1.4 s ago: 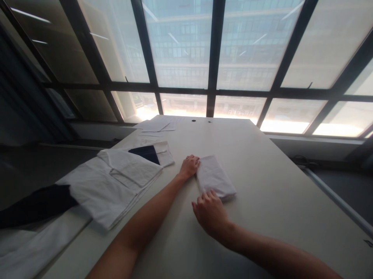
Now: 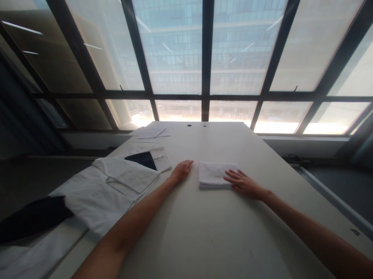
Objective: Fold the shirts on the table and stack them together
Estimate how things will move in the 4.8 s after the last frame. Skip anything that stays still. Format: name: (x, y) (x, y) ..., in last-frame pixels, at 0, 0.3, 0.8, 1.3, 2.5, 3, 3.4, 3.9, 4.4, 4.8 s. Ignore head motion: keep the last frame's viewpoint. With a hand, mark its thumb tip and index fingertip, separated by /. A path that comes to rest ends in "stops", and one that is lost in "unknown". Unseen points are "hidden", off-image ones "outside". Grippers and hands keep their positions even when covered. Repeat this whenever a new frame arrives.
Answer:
left hand: (191, 166)/(194, 163) (204, 182)/(206, 179) (197, 167)/(199, 169) (203, 168)/(199, 162) (216, 177)/(217, 168) (196, 168)/(196, 162) (214, 178)/(216, 169) (212, 176)/(216, 177) (217, 187)/(219, 183) (215, 187)/(219, 184)
right hand: (234, 186)/(224, 179) (222, 186)/(214, 179) (221, 178)/(215, 174) (221, 181)/(214, 177) (222, 168)/(219, 165) (231, 169)/(233, 163) (243, 164)/(238, 159) (219, 183)/(216, 178) (245, 174)/(244, 173) (248, 178)/(244, 173)

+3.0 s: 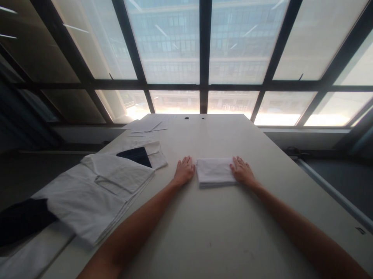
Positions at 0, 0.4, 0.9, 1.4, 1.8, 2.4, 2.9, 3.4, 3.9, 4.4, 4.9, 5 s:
white shirt: (219, 171) (223, 170) (223, 170) (222, 169) (222, 171) (222, 171) (221, 171) (222, 172) (222, 172) (245, 147) (247, 133) (247, 133)
left hand: (194, 164)/(193, 158) (213, 175)/(215, 165) (211, 173)/(215, 174) (216, 185)/(218, 180) (214, 184)/(218, 181) (215, 184)/(218, 186) (223, 171)/(222, 161) (191, 154)/(194, 151) (193, 154)/(195, 152) (197, 156)/(198, 153) (204, 158)/(205, 156) (204, 158)/(205, 155)
right hand: (231, 164)/(233, 158) (243, 160)/(239, 154) (218, 180)/(215, 175) (246, 170)/(245, 169) (249, 174)/(245, 169) (228, 165)/(228, 156) (225, 170)/(225, 161) (243, 162)/(243, 156) (206, 195)/(210, 177) (236, 158)/(239, 150) (240, 140)/(242, 136) (240, 140)/(241, 137)

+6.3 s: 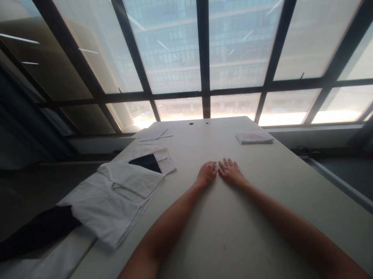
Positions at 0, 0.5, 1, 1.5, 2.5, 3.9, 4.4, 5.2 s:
white shirt: (114, 198) (114, 198) (114, 198) (114, 193) (127, 174) (185, 171) (187, 171) (206, 188)
left hand: (215, 169)/(217, 163) (216, 170)/(219, 165) (215, 178)/(218, 169) (146, 206)/(151, 188) (159, 161)/(165, 155) (177, 180)/(184, 175) (185, 183)/(189, 173) (225, 178)/(227, 175)
right hand: (219, 170)/(219, 162) (217, 176)/(213, 168) (217, 176)/(214, 169) (216, 176)/(213, 170) (215, 175)/(212, 170) (229, 161)/(229, 157) (209, 181)/(205, 173) (217, 162)/(217, 159)

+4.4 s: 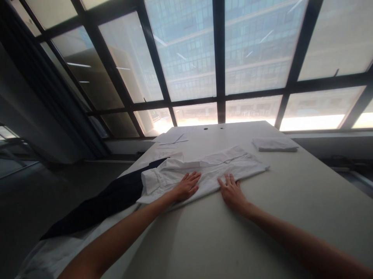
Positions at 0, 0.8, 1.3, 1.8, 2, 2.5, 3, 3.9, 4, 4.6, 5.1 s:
white shirt: (201, 175) (219, 195) (223, 191) (226, 187) (226, 188) (221, 185) (219, 184) (227, 182) stops
left hand: (198, 187)/(203, 178) (240, 186)/(242, 183) (217, 181)/(219, 172) (220, 176)/(220, 168) (219, 174)/(219, 167) (197, 162)/(200, 160) (204, 169)/(203, 164) (206, 171)/(206, 166) (206, 171)/(206, 166) (220, 180)/(220, 171) (214, 176)/(220, 171)
right hand: (222, 188)/(219, 179) (231, 168)/(231, 165) (229, 171)/(229, 163) (232, 167)/(231, 163) (228, 172)/(228, 164) (228, 174)/(228, 166) (231, 176)/(229, 168) (262, 161)/(266, 158) (253, 164)/(254, 159) (236, 172)/(238, 165) (237, 172)/(237, 166)

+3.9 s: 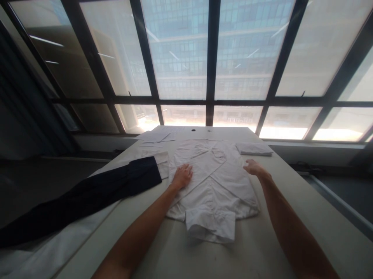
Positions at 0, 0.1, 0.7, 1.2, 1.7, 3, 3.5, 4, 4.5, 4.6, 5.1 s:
white shirt: (211, 183) (211, 183) (210, 182) (210, 183) (207, 183) (208, 182) (204, 181) stops
left hand: (191, 172)/(192, 167) (191, 172)/(192, 167) (205, 181)/(205, 172) (199, 178)/(205, 172) (179, 166)/(185, 160) (190, 170)/(191, 163) (131, 148)/(128, 139) (140, 174)/(136, 169) (123, 167)/(123, 163) (118, 167)/(119, 163) (130, 162)/(131, 159)
right hand: (244, 164)/(247, 161) (236, 167)/(237, 162) (220, 173)/(222, 167) (221, 174)/(222, 168) (220, 174)/(221, 168) (220, 174)/(220, 169) (218, 174)/(219, 169) (212, 178)/(211, 175) stops

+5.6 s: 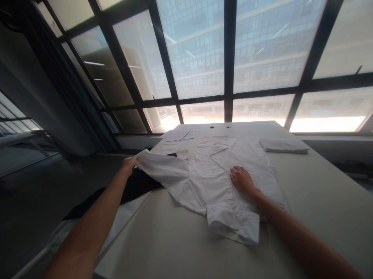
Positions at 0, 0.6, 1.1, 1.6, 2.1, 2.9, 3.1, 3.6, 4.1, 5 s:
white shirt: (221, 177) (228, 178) (229, 177) (230, 175) (230, 175) (229, 176) (230, 176) (230, 176) (233, 182) (232, 182)
right hand: (232, 175)/(231, 173) (248, 162)/(247, 163) (293, 173)/(291, 166) (280, 155)/(278, 150) (358, 146)/(364, 139) (283, 178)/(288, 173) (269, 176)/(276, 171) (248, 182)/(250, 172) (253, 190)/(254, 180) (257, 185)/(259, 176)

